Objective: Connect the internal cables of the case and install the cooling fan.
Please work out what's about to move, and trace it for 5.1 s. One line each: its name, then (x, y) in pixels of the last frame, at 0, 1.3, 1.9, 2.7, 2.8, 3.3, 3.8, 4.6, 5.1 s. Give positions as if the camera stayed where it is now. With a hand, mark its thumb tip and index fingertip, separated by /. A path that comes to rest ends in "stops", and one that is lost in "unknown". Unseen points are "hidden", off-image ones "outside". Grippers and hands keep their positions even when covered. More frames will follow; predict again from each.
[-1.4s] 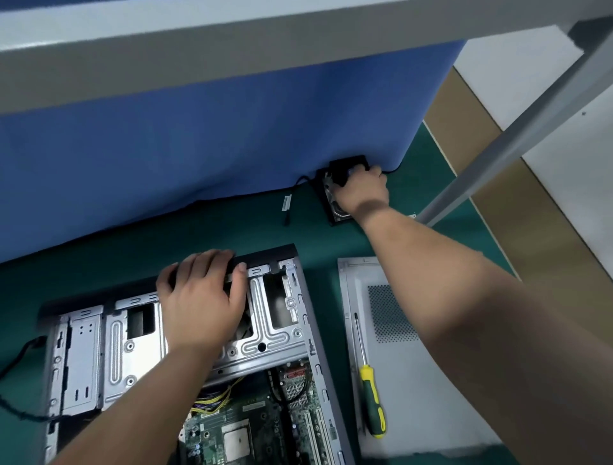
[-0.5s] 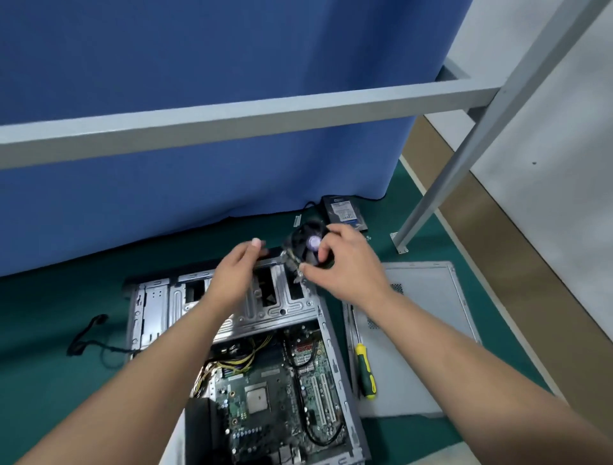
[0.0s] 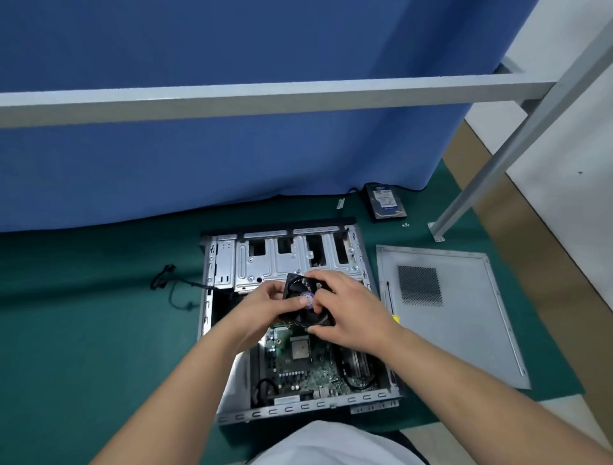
black CPU cooling fan: (306, 300) (268, 280) (284, 286) (309, 310) (308, 316) (311, 322) (306, 344) (290, 348) (286, 349)
left hand: (310, 306)/(296, 294) (274, 272)/(254, 270) (291, 280)/(269, 272) (311, 303)/(295, 300) (313, 303)/(298, 302) (283, 304)/(281, 313) (267, 299)/(265, 303) (240, 304)/(243, 301) (244, 302)/(244, 303)
right hand: (310, 329)/(321, 313) (324, 311)/(322, 307) (327, 291)/(320, 266) (317, 335)/(303, 276) (315, 341)/(298, 278) (316, 348)/(304, 290) (308, 371)/(300, 313) (294, 377)/(291, 324) (291, 376)/(290, 324)

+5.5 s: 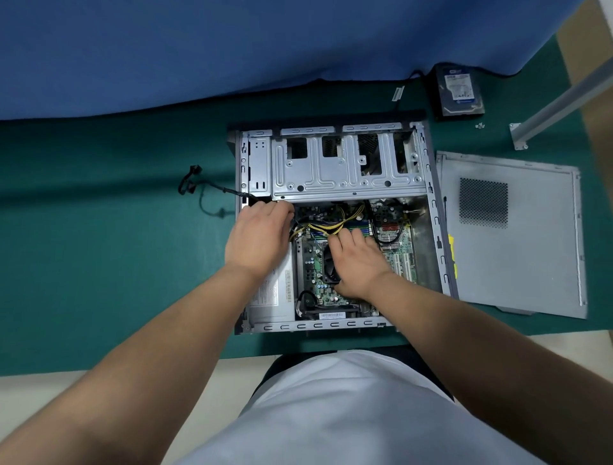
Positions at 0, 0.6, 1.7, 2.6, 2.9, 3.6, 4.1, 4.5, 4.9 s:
black CPU cooling fan: (331, 266) (332, 268) (365, 271) (374, 285) (374, 285) (360, 272) stops
green and yellow screwdriver: (452, 246) (452, 246) (457, 253) (468, 208) (432, 236) (441, 232) (434, 229) (415, 237) (409, 239)
left hand: (285, 213)/(285, 215) (287, 218)/(289, 214) (351, 282)/(358, 235) (376, 246)/(367, 207) (355, 237)/(348, 238) (342, 276)/(365, 254) (328, 269)/(366, 254) (341, 276)/(366, 254) (345, 277)/(363, 254)
right hand: (337, 287)/(334, 244) (323, 293)/(330, 235) (448, 255)/(462, 245) (454, 218)/(447, 202) (428, 225)/(434, 204) (427, 217)/(444, 201) (422, 215)/(438, 199) (396, 232)/(402, 212) (390, 231)/(392, 209)

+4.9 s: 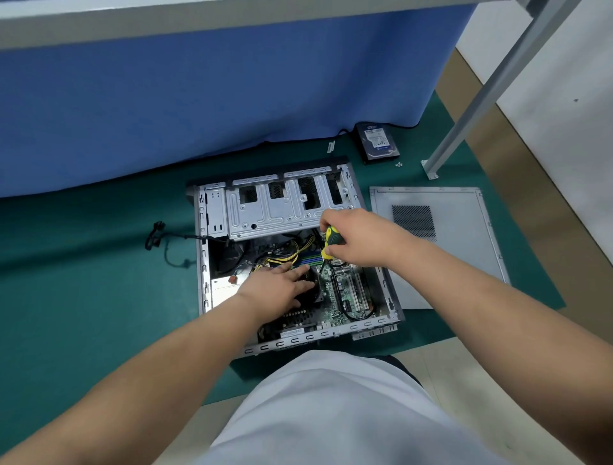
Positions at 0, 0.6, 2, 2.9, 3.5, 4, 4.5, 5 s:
green and yellow screwdriver: (330, 245) (328, 250) (331, 253) (326, 250) (324, 255) (326, 253) (328, 254) (319, 253)
left hand: (301, 299)/(315, 277) (284, 293)/(313, 273) stops
right hand: (326, 248)/(325, 230) (328, 254)/(319, 239) (341, 248)/(324, 246) (311, 224)/(345, 237) (307, 237)/(342, 248) (318, 236)/(331, 224) (326, 249)/(324, 243) (321, 255)/(307, 243)

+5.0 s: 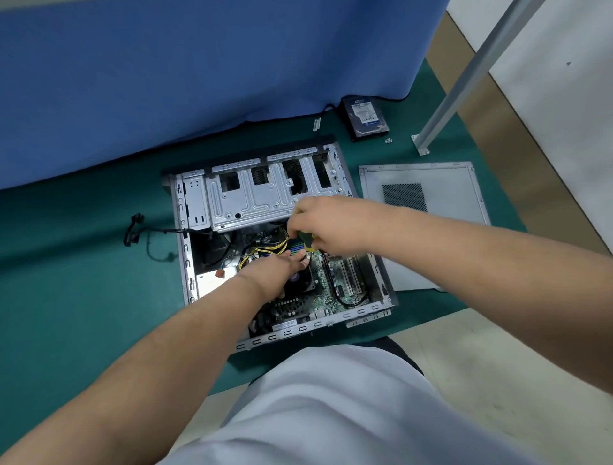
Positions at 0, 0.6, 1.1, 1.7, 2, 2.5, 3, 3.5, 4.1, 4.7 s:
green and yellow screwdriver: (307, 243) (297, 236) (314, 243) (319, 246) (317, 237) (310, 233) (330, 242) (334, 252) (328, 261) (324, 267)
right hand: (310, 244)/(295, 232) (283, 238)/(280, 222) (296, 221)/(323, 223) (301, 230)/(333, 228) (324, 231)/(306, 222) (304, 239)/(304, 217) (329, 242)/(329, 226) (332, 251)/(333, 236) (321, 261)/(326, 244) (323, 268)/(324, 258)

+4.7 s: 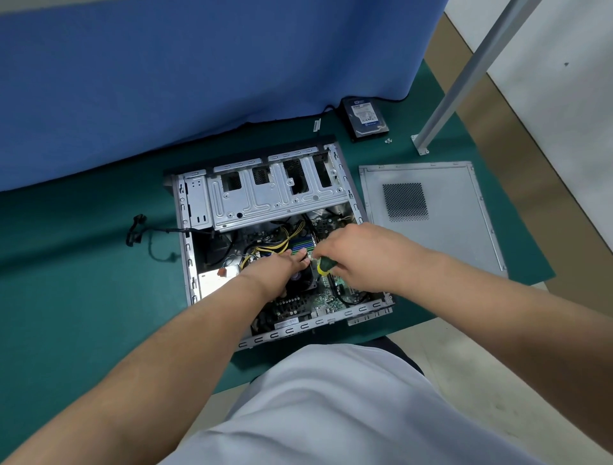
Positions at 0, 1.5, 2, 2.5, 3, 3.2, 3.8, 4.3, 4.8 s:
green and yellow screwdriver: (326, 265) (321, 247) (324, 256) (325, 264) (320, 260) (326, 260) stops
right hand: (324, 266)/(325, 256) (297, 248)/(336, 252) (308, 252)/(333, 255) (326, 264)/(321, 254) (330, 259)/(312, 247) (320, 254)/(340, 247) (326, 262)/(326, 254) (322, 246)/(336, 237) (358, 254)/(331, 253)

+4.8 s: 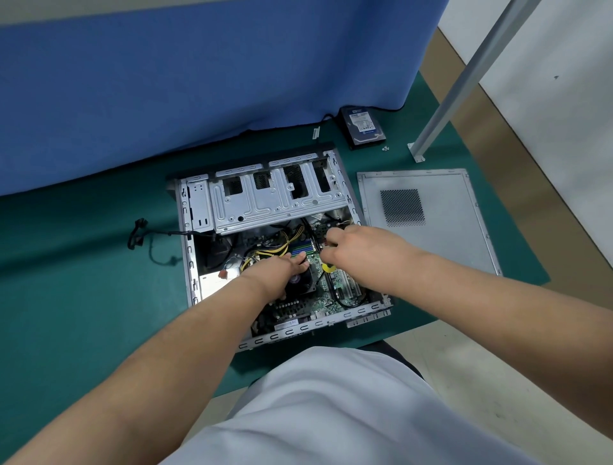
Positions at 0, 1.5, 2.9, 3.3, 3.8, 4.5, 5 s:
green and yellow screwdriver: (329, 265) (324, 269) (322, 268) (322, 266) (324, 265) (321, 231) (285, 247)
left hand: (275, 288)/(309, 258) (275, 289)/(309, 260) (277, 288)/(307, 263) (277, 289)/(309, 260) (276, 290)/(308, 260) (339, 303)/(315, 282) (347, 313)/(308, 280)
right hand: (357, 257)/(331, 256) (332, 269)/(315, 260) (315, 256)/(337, 250) (329, 266)/(315, 254) (318, 258)/(333, 245) (315, 230)/(320, 216) (279, 246)/(280, 231)

